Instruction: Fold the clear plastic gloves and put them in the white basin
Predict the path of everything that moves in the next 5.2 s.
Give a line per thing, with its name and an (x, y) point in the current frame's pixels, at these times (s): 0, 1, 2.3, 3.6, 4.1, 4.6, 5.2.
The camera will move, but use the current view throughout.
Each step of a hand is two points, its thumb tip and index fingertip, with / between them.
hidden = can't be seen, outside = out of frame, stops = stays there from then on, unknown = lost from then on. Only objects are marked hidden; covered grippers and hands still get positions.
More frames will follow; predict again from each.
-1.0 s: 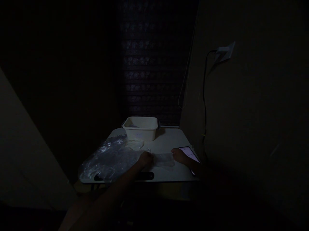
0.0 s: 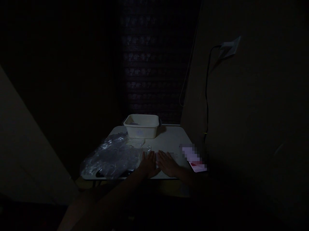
clear plastic glove: (158, 159) (158, 159) (158, 159) (167, 160) (168, 157) (171, 156) (165, 156)
right hand: (158, 163)/(156, 154) (172, 161)/(171, 153) (169, 163)/(168, 154) (176, 155)/(175, 156) (175, 154)/(176, 161) (169, 158)/(171, 158) (167, 154)/(168, 154)

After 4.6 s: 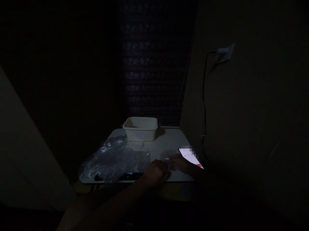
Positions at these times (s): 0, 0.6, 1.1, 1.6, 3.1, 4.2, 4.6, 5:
clear plastic glove: (169, 158) (163, 158) (164, 156) (162, 157) (164, 162) hidden hidden hidden
left hand: (167, 172)/(167, 170) (160, 158)/(159, 159) (157, 157)/(158, 157) (157, 156)/(158, 154) (158, 160)/(158, 159) (169, 186)/(163, 161) (168, 186)/(162, 162) (166, 185)/(162, 162)
right hand: (168, 160)/(170, 161) (165, 157)/(167, 157) (166, 157)/(167, 156) (166, 157)/(166, 156) (172, 156)/(169, 155) (161, 170)/(157, 160) stops

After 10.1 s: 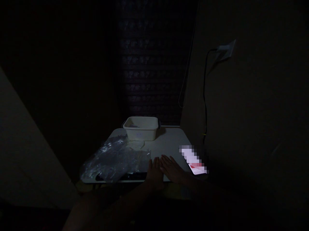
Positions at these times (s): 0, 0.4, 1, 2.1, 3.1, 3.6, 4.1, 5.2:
clear plastic glove: hidden hidden hidden (166, 169) (156, 155) (158, 147) (156, 144) (147, 134)
left hand: (170, 184)/(164, 162) (168, 184)/(164, 163) (168, 185)/(163, 163) (165, 177)/(165, 175) (150, 150)/(152, 152) (140, 140)/(142, 130) (136, 137)/(138, 134) (135, 140)/(136, 140)
right hand: (162, 169)/(159, 160) (162, 169)/(159, 160) (162, 169)/(159, 160) (167, 158)/(166, 156) (155, 152)/(154, 152) (158, 146)/(156, 147) (156, 142)/(154, 143) (149, 129)/(147, 128)

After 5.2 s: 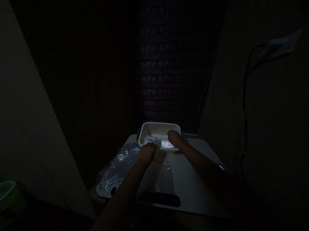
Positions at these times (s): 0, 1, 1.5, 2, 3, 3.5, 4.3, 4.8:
clear plastic glove: (157, 175) (164, 174) (177, 168) (179, 167) (176, 171) (186, 172) (191, 155) (193, 166)
left hand: (155, 150)/(156, 150) (160, 159)/(162, 158) (176, 161)/(177, 164) (177, 158)/(176, 160) (173, 157)/(167, 154) (172, 161)/(171, 157) (171, 153)/(171, 152) (172, 155)/(171, 157)
right hand: (170, 138)/(167, 137) (169, 179)/(171, 179) (183, 160)/(181, 161) (184, 162)/(177, 156) (183, 154)/(181, 151) (195, 149)/(194, 150) (212, 153)/(208, 151) (210, 157)/(208, 158)

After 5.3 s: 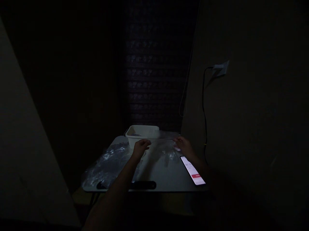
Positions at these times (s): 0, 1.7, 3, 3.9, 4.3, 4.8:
clear plastic glove: (163, 148) (159, 165) (160, 165) (162, 166) stops
left hand: (150, 142)/(150, 143) (141, 171)/(149, 165) (150, 171)/(150, 163) (158, 177)/(155, 167) (168, 177)/(165, 167) (169, 176)/(166, 166)
right hand: (175, 140)/(174, 141) (174, 179)/(167, 173) (174, 176)/(168, 172) (177, 159)/(176, 161) (175, 159)/(173, 157) (168, 159)/(166, 153)

